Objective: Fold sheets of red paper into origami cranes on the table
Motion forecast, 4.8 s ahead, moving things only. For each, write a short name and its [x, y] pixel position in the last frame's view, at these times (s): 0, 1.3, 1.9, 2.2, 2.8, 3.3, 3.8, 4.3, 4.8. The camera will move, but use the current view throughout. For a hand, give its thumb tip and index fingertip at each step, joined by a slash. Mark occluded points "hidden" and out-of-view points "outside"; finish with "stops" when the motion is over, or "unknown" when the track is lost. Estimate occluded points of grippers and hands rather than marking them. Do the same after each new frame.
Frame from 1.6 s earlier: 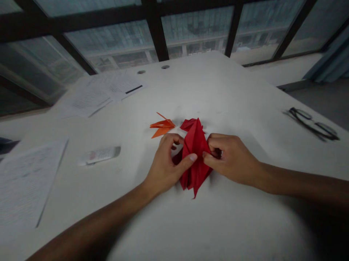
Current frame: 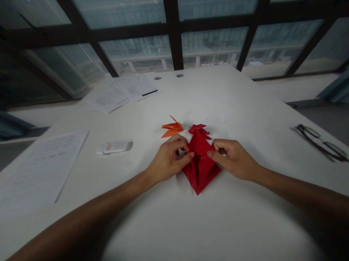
red origami paper sheet: [200, 162] [198, 158] [197, 148] [195, 149] [204, 144] [198, 159] [198, 168] stops
left hand: [193, 153]/[192, 155] [192, 158]/[191, 154] [181, 146]/[181, 148] [180, 139]/[179, 140] [176, 134]/[186, 131] [173, 135]/[181, 128] [211, 190]/[210, 160] [209, 188]/[204, 154] [196, 170]/[194, 143]
right hand: [209, 153]/[221, 158] [207, 152]/[220, 157] [212, 147]/[219, 153] [213, 139]/[217, 138] [237, 124]/[222, 123] [224, 139]/[214, 131] [213, 166]/[203, 149] [201, 171]/[195, 147] [202, 169]/[196, 147]

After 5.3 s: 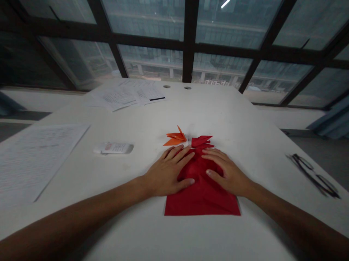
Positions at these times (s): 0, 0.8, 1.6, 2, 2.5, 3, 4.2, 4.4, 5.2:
red origami paper sheet: [201, 180] [199, 180] [199, 182] [198, 178] [201, 170] [195, 163] [192, 167] [192, 170] [196, 169]
left hand: [194, 181]/[196, 154] [167, 176]/[183, 175] [175, 185]/[182, 180] [172, 174]/[181, 176] [176, 179]/[177, 181] [173, 170]/[169, 167] [194, 191]/[197, 176] [195, 187]/[197, 182] [198, 188]/[199, 181]
right hand: [207, 172]/[201, 158] [226, 182]/[216, 180] [231, 188]/[216, 182] [227, 182]/[218, 178] [225, 174]/[223, 167] [222, 185]/[214, 177] [219, 190]/[207, 181] [220, 188]/[208, 177] [225, 175]/[219, 176]

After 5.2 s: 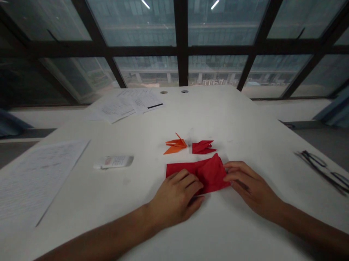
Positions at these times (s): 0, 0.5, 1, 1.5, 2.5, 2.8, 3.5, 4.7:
red origami paper sheet: [200, 177] [202, 177] [183, 180] [187, 179] [191, 184] [190, 183] [191, 182] [202, 178]
left hand: [203, 198]/[204, 189] [203, 199]/[203, 174] [169, 152]/[174, 156] [188, 187]/[194, 169] [172, 156]/[178, 157] [175, 158]/[179, 160] [178, 163]/[181, 164] [204, 217]/[206, 197]
right hand: [231, 181]/[224, 183] [233, 180]/[229, 164] [201, 196]/[193, 181] [204, 198]/[193, 182] [204, 198]/[200, 188] [202, 199]/[199, 191] [206, 198]/[199, 191] [216, 172]/[216, 176]

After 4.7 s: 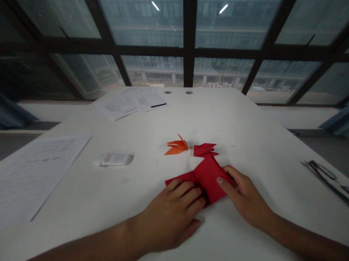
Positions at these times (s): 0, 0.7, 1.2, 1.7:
red origami paper sheet: [203, 183] [195, 186] [196, 187] [193, 181]
left hand: [203, 224]/[206, 204] [195, 206]/[197, 189] [201, 209]/[197, 204] [200, 208]/[200, 202]
right hand: [217, 177]/[217, 181] [224, 188]/[211, 185] [211, 186]/[206, 176] [207, 207]/[201, 209]

